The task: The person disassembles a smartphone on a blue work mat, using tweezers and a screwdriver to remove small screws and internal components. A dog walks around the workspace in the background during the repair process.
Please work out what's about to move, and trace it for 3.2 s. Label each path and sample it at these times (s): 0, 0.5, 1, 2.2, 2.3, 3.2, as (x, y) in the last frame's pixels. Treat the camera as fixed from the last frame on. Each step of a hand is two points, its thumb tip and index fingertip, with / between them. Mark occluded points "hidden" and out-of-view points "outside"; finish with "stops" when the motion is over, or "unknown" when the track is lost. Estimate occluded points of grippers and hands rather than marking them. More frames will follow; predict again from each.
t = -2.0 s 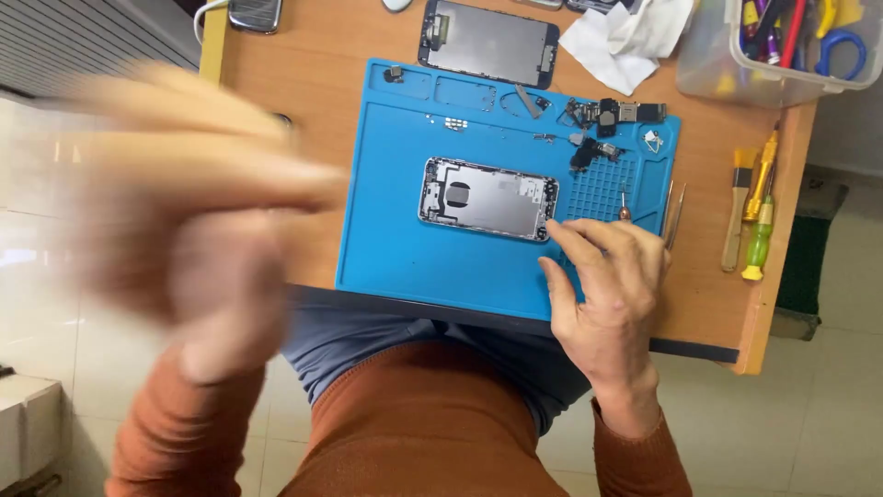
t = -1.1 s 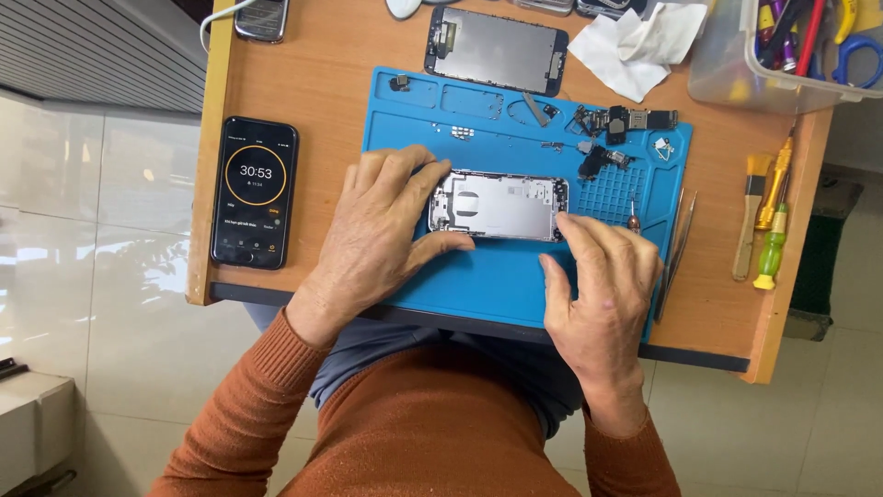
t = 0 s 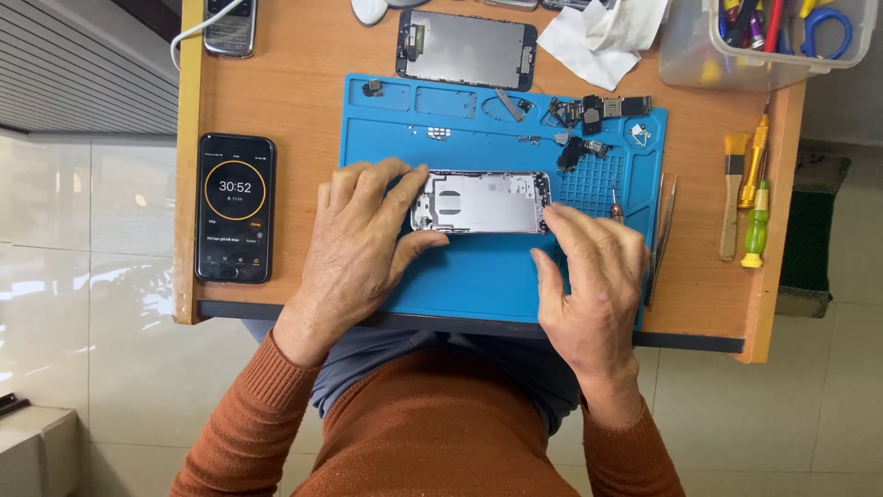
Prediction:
right hand: (537, 245)/(547, 213) (536, 245)/(550, 212) (535, 246)/(551, 211) (530, 246)/(529, 235) (529, 246)/(531, 233) (534, 246)/(550, 211)

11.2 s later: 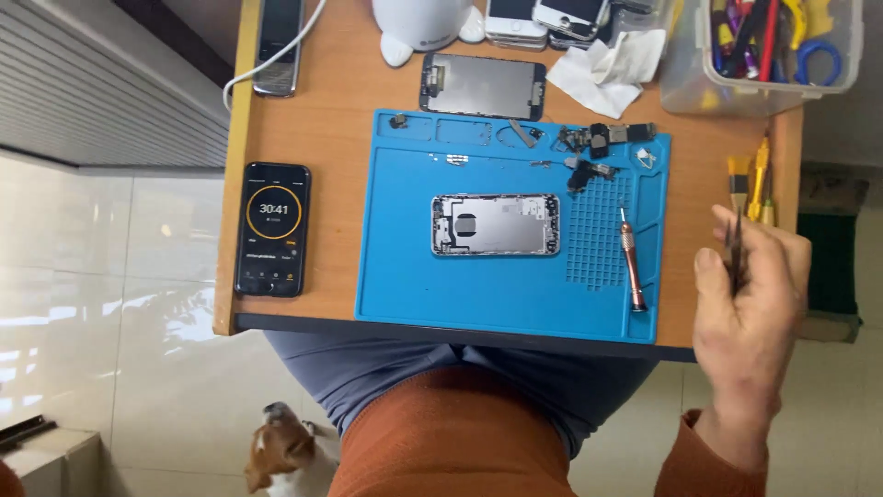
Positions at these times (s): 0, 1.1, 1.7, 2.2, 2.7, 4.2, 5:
metal tweezers: (737, 251) (687, 257) (685, 258) (734, 253) (721, 249) (677, 226) (506, 191)
right hand: (704, 252)/(723, 209) (670, 251)/(685, 230) (672, 249)/(685, 229) (710, 247)/(720, 225) (712, 254)/(728, 228) (677, 228)/(688, 216) (491, 193)/(496, 189)

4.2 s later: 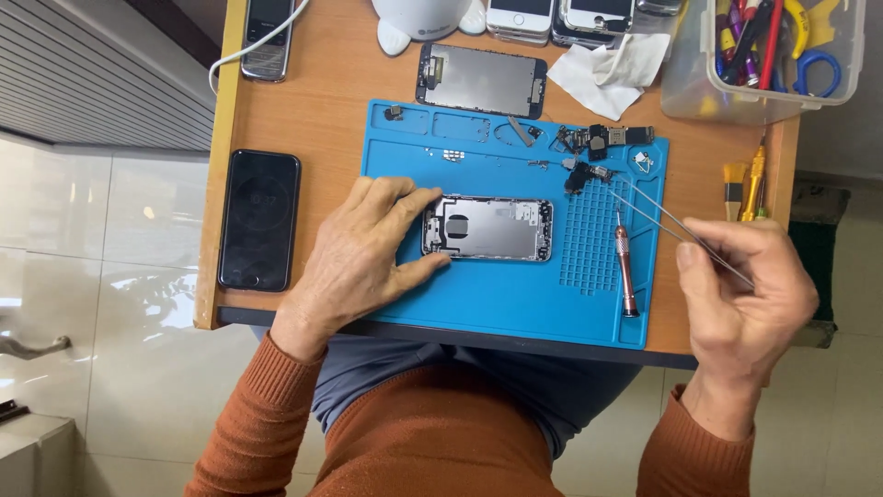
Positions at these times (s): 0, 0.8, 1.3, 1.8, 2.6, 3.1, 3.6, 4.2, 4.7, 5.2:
metal tweezers: (683, 235) (513, 193) (521, 170) (513, 166) (513, 169) (525, 158) (531, 155) (521, 177) (520, 191) (515, 193)
tiny metal bracket: hidden hidden hidden (447, 162) (444, 171) (440, 172) (420, 191) (423, 196) (429, 188) (429, 183)
left hand: (449, 255)/(434, 188) (452, 264)/(437, 195) (452, 265)/(437, 196) (452, 267)/(437, 198) (452, 268)/(437, 197) (436, 231)/(426, 182) (383, 168)/(380, 154) (416, 184)/(410, 191) (426, 184)/(414, 192) (423, 180)/(415, 184)
right hand: (683, 236)/(695, 225) (497, 195)/(503, 191) (485, 173)/(492, 163) (484, 169)/(488, 160) (484, 171)/(487, 165) (502, 162)/(500, 156) (504, 160)/(506, 152) (499, 183)/(492, 172) (493, 186)/(487, 186) (489, 189)/(485, 190)

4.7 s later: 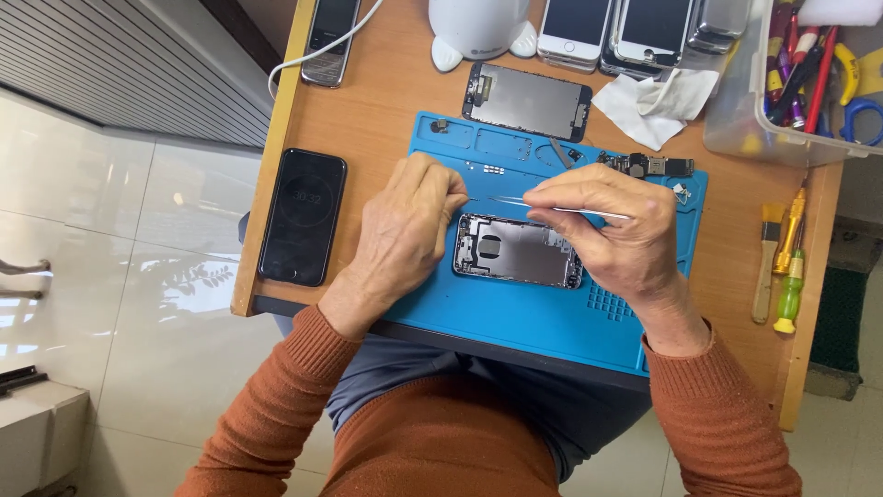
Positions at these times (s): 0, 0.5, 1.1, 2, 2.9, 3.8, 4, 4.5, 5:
metal tweezers: (560, 208) (556, 211) (556, 213) (583, 180) (560, 219) (564, 213) (568, 205) (571, 199) (546, 202)
tiny metal bracket: (469, 199) (470, 194) (477, 200) (494, 191) (490, 181) hidden hidden hidden (473, 195)
left hand: (465, 195)/(453, 201) (463, 190)/(454, 194) (468, 194)/(461, 198) (452, 182)/(455, 178) (462, 187)/(462, 186) (461, 196)/(464, 194) (450, 191)/(456, 189) (471, 185)/(475, 192) (446, 193)/(448, 193)
right hand: (533, 202)/(529, 201) (530, 205)/(527, 205) (526, 207)/(524, 207) (561, 180)/(557, 172) (537, 207)/(525, 212) (529, 208)/(530, 205) (536, 199)/(536, 198) (544, 192)/(541, 191) (524, 195)/(518, 197)

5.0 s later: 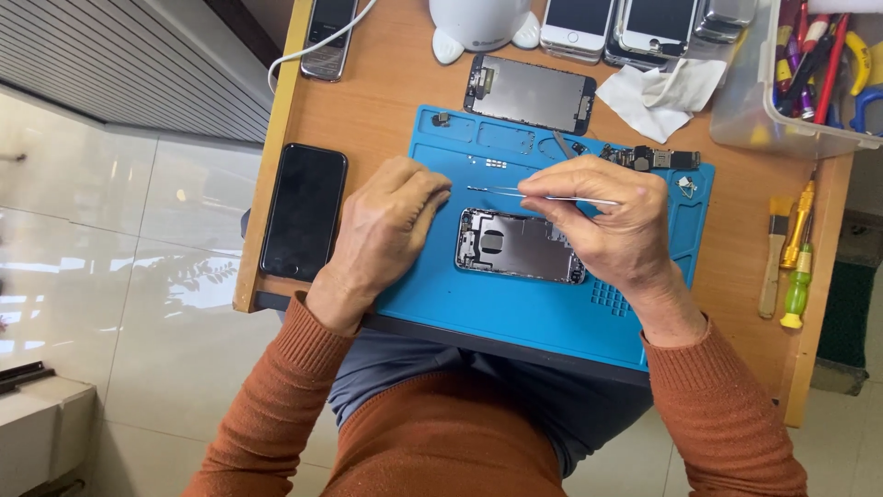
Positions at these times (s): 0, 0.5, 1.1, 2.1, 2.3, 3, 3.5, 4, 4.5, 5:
metal tweezers: (550, 196) (539, 193) (544, 189) (546, 190) (545, 191) (540, 205) (541, 203) (545, 212) (596, 209) (603, 247)
tiny metal bracket: (476, 189) (473, 188) (474, 183) (479, 191) (480, 191) (479, 194) (479, 195) (481, 196) (517, 190) (533, 218)
left hand: (449, 188)/(451, 187) (447, 188)/(450, 188) (450, 187)/(453, 187) (455, 193)/(469, 196) (455, 193)/(469, 197) (468, 190)/(467, 191) (468, 193)/(466, 194) (456, 186)/(458, 184) (503, 265)/(497, 208) (501, 279)/(484, 210)
right hand: (528, 190)/(521, 191) (516, 191)/(509, 190) (520, 184)/(514, 185) (527, 186)/(521, 185) (523, 188)/(517, 187) (513, 195)/(509, 203) (514, 198)/(512, 202) (519, 199)/(514, 209) (556, 196)/(552, 205) (576, 233)/(571, 245)

